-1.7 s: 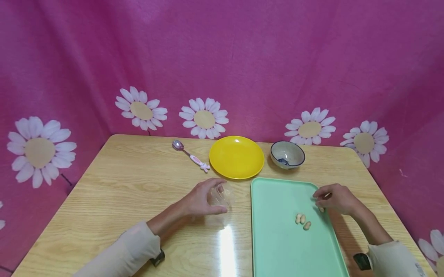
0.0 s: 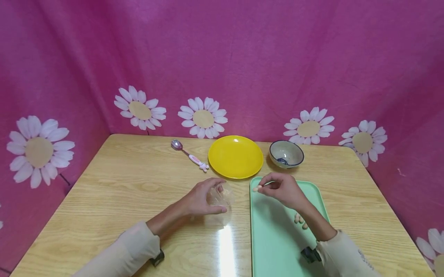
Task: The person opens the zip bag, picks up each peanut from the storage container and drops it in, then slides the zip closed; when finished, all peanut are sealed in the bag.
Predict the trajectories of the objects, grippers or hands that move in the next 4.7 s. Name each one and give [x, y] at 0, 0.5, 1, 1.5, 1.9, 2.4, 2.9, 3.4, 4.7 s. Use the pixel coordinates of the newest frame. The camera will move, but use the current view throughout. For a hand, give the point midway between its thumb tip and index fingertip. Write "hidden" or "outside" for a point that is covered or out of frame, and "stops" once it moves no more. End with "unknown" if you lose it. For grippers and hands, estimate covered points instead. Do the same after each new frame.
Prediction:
peanut in shell: [257, 189] [230, 191] hidden hidden hidden hidden hidden hidden hidden
peanut in shell: [297, 219] [297, 219] [297, 219] [297, 219] [297, 219] [297, 218] [290, 211] [265, 194] hidden
right hand: [260, 186] [237, 190] [247, 191] [273, 192] [290, 204] [293, 212] [289, 203] [265, 189] [254, 192]

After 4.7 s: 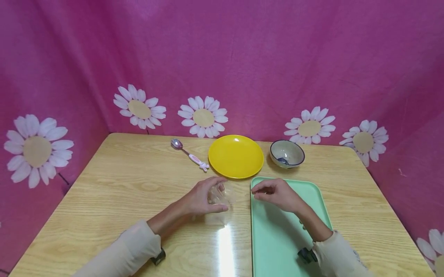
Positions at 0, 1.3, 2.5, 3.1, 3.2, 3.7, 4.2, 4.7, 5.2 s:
peanut in shell: [301, 222] [301, 218] [255, 192] [226, 189] hidden hidden hidden hidden hidden
right hand: [255, 192] [297, 214] [256, 188] [232, 185] [233, 186] [261, 194] [288, 206] [302, 218] [297, 216]

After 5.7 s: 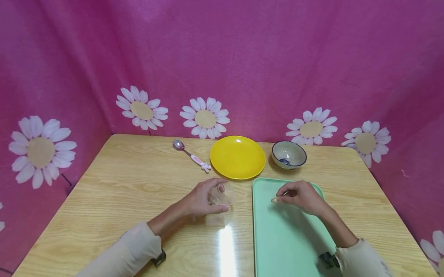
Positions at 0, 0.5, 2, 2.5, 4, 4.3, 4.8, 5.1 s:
peanut in shell: [275, 200] [248, 189] hidden hidden hidden hidden hidden hidden
left hand: [230, 192] [231, 192] [230, 190] [222, 184] [221, 183] [222, 185] [226, 187] [227, 187]
right hand: [277, 196] [251, 186] [233, 204] [242, 195] [237, 184] [235, 186] [230, 188] [228, 186]

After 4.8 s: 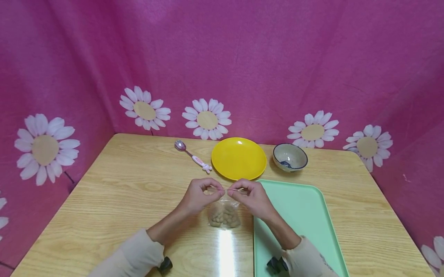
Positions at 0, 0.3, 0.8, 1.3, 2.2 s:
left hand: [227, 188] [228, 188] [224, 188] [212, 188] [212, 193]
right hand: [231, 189] [229, 187] [232, 189] [245, 189] [244, 193]

